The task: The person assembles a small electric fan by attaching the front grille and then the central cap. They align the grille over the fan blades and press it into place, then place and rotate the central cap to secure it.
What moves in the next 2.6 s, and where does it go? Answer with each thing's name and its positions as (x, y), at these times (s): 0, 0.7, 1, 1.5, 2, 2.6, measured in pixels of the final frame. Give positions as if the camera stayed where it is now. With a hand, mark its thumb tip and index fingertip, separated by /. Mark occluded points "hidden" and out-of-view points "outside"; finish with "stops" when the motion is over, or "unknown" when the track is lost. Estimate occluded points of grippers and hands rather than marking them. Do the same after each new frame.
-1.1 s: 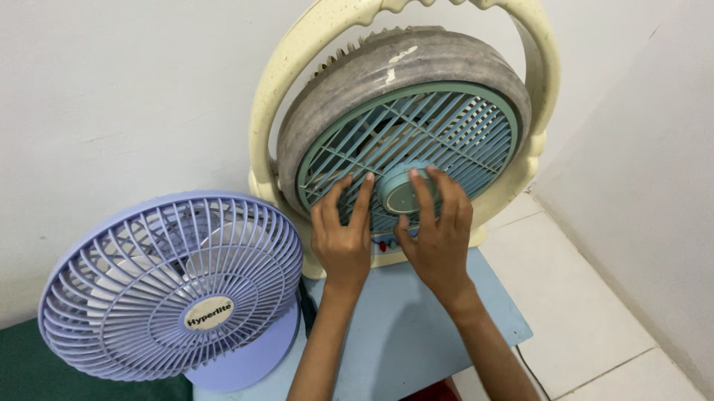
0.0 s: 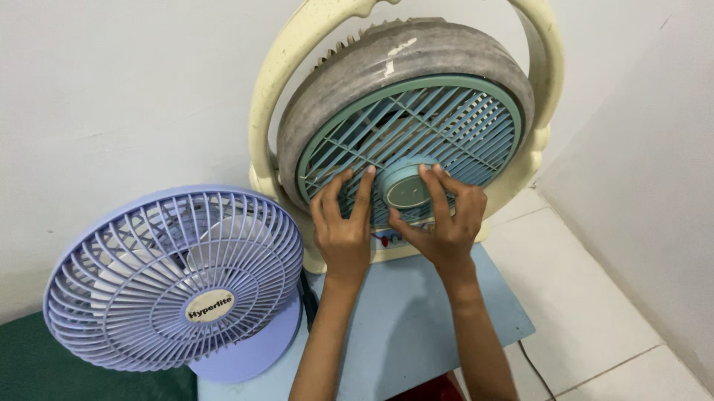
left hand: (368, 195)/(371, 170) (366, 201)/(370, 175) (378, 206)/(381, 183) (383, 205)/(384, 183) stops
right hand: (396, 203)/(425, 170) (407, 210)/(408, 176) (411, 203)/(400, 173) (405, 200)/(408, 168) (390, 200)/(446, 169) (394, 206)/(429, 168)

